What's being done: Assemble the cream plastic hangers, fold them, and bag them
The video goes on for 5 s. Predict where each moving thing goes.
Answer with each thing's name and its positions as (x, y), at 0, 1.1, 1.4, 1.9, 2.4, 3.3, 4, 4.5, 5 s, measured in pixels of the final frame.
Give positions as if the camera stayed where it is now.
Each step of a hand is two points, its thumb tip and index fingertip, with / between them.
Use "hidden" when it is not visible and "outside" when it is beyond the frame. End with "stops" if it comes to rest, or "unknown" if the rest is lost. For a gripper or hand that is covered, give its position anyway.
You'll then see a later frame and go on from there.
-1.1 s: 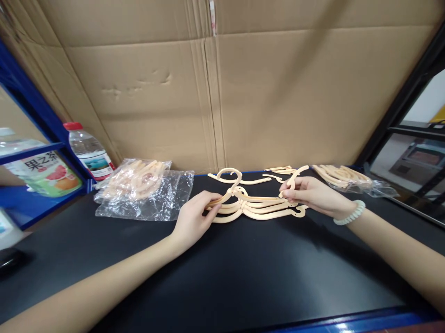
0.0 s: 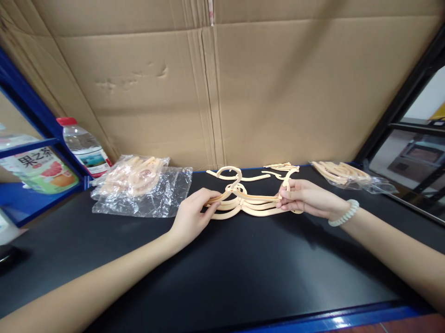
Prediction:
cream plastic hanger: (236, 188) (235, 185) (238, 187) (234, 191) (233, 193) (222, 177) (240, 215) (241, 209) (242, 207)
cream hanger end piece: (288, 177) (294, 174) (298, 175) (296, 174) (291, 175) (296, 173) (304, 207) (302, 204) (308, 198)
left hand: (219, 202)/(221, 198) (218, 204)/(222, 201) (222, 207)/(226, 206) (217, 202)/(220, 202) (218, 202)/(221, 202) (215, 197)/(217, 193) (216, 223)/(217, 227) (218, 218)/(219, 220) (220, 214)/(221, 217)
right hand: (276, 195)/(286, 195) (275, 190)/(286, 190) (274, 189)/(284, 192) (284, 184)/(289, 189) (279, 189)/(288, 194) (291, 170)/(283, 175) (300, 207)/(301, 208) (297, 205)/(300, 204) (270, 215)/(261, 200)

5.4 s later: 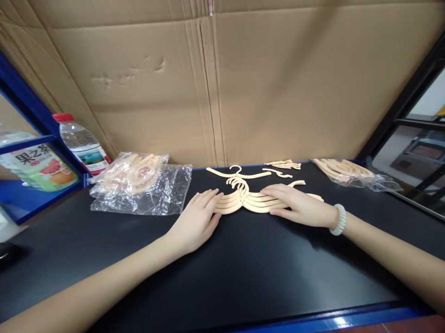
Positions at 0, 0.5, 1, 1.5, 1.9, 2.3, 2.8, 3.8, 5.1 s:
cream hanger end piece: (311, 196) (308, 195) (297, 204) (302, 199) (299, 198) (299, 197) (300, 197) (302, 200) (302, 200)
left hand: (218, 212)/(224, 197) (215, 208)/(221, 194) (214, 207)/(222, 194) (215, 210)/(220, 209) (215, 213)/(218, 216) stops
right hand: (271, 211)/(259, 196) (270, 207)/(257, 194) (280, 189)/(268, 176) (301, 200)/(290, 174) (296, 194)/(289, 178) (299, 192)/(291, 179) (304, 195)/(309, 195) (306, 201)/(287, 183) (305, 201)/(283, 187)

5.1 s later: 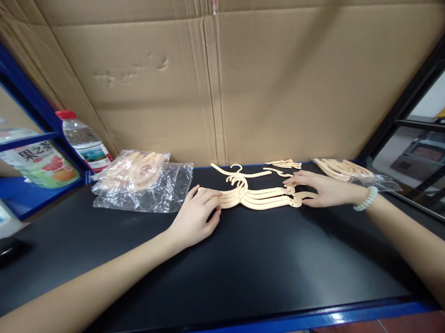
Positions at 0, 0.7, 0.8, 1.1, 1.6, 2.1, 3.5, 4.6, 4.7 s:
cream plastic hanger: (238, 174) (238, 174) (238, 174) (238, 174) (236, 174) hidden (238, 183) (233, 183) (233, 184)
cream hanger end piece: (278, 171) (278, 171) (278, 171) (278, 171) (278, 172) (285, 170) (300, 162) (293, 175) (293, 175)
left hand: (216, 210)/(219, 213) (216, 210)/(219, 213) (216, 210)/(219, 213) (216, 207)/(219, 211) (219, 176)/(223, 173) unknown
right hand: (305, 200)/(284, 186) (300, 197)/(302, 193) (300, 192)/(304, 189) (299, 177)/(298, 178) (283, 176)/(286, 178) (285, 176)/(289, 178) (290, 172)/(304, 176) (288, 189)/(290, 192) (287, 189)/(291, 192)

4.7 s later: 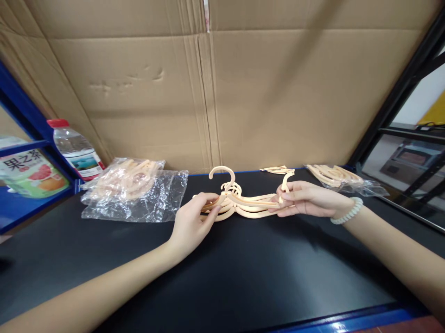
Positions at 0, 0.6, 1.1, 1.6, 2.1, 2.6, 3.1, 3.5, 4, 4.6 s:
cream plastic hanger: (227, 192) (230, 194) (227, 195) (221, 188) (221, 189) (239, 217) (237, 215) (236, 210) (233, 192) (232, 194)
cream hanger end piece: (285, 183) (281, 184) (286, 178) (291, 172) (294, 179) (303, 208) (296, 215) (304, 205) (292, 192) (289, 192)
stack of cream plastic hangers: (235, 203) (235, 203) (235, 203) (235, 203) (235, 203) (235, 203) (237, 203) (236, 199) (233, 185) (232, 184)
left hand: (218, 206)/(218, 201) (218, 207)/(218, 204) (217, 207)/(220, 205) (218, 205)/(221, 200) (215, 204)/(217, 199) (223, 225)/(226, 229) (225, 229)/(228, 207) (231, 222)/(227, 200) (227, 199)/(225, 185) (222, 224)/(234, 217)
right hand: (280, 197)/(283, 199) (276, 198)/(281, 198) (271, 193)/(278, 193) (274, 187)/(279, 188) (299, 177)/(294, 177) (302, 210)/(304, 210) (274, 203)/(267, 188) (253, 216)/(251, 194) (245, 197)/(248, 181) (254, 213)/(243, 205)

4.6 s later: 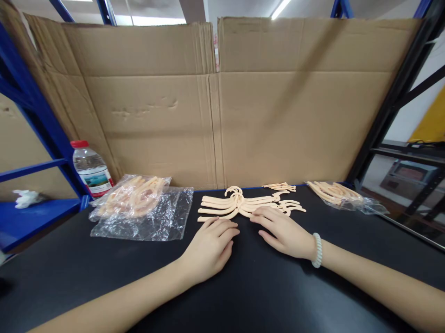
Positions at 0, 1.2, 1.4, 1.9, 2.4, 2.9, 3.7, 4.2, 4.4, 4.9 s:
cream hanger end piece: hidden hidden hidden hidden hidden (288, 185) (277, 185) (236, 213) (218, 224) (212, 226)
left hand: (230, 242)/(241, 235) (230, 244)/(239, 234) (231, 243)/(239, 234) (231, 243)/(240, 237) (230, 244)/(239, 239) (231, 243)/(240, 239) (229, 244)/(238, 240) (233, 228)/(236, 227) (230, 227)/(231, 234) (220, 222)/(223, 233)
right hand: (261, 231)/(249, 223) (250, 221)/(251, 199) (251, 218)/(252, 199) (256, 218)/(254, 199) (295, 183)/(290, 183) (290, 181)/(285, 182) (280, 180)/(280, 180) (248, 211)/(250, 216) (238, 238)/(240, 241) (256, 218)/(256, 218)

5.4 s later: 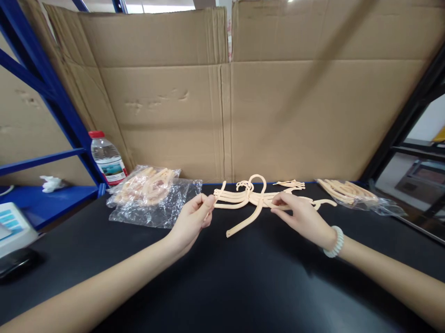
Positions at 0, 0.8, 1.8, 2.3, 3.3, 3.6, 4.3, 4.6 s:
cream plastic hanger: (261, 199) (276, 198) (280, 200) (274, 206) (272, 194) (265, 213) (261, 221) (261, 220)
cream hanger end piece: (322, 203) (329, 212) (332, 207) (331, 214) (341, 226) (340, 232) (330, 226) (330, 226)
cream hanger end piece: (218, 194) (207, 204) (216, 205) (209, 208) (210, 215) (202, 229) (194, 240) (195, 236)
left hand: (219, 195)/(211, 209) (223, 205)/(217, 210) (230, 218)/(224, 220) (225, 224)/(217, 220) (250, 264)/(257, 258) (251, 296)/(266, 258) (250, 294)/(263, 257) (251, 295)/(263, 256)
right hand: (274, 208)/(276, 208) (283, 208)/(281, 203) (284, 209)/(283, 206) (280, 215)/(278, 211) (282, 206)/(278, 202) (276, 223)/(271, 224) (273, 229)/(267, 229) (273, 228)/(267, 228)

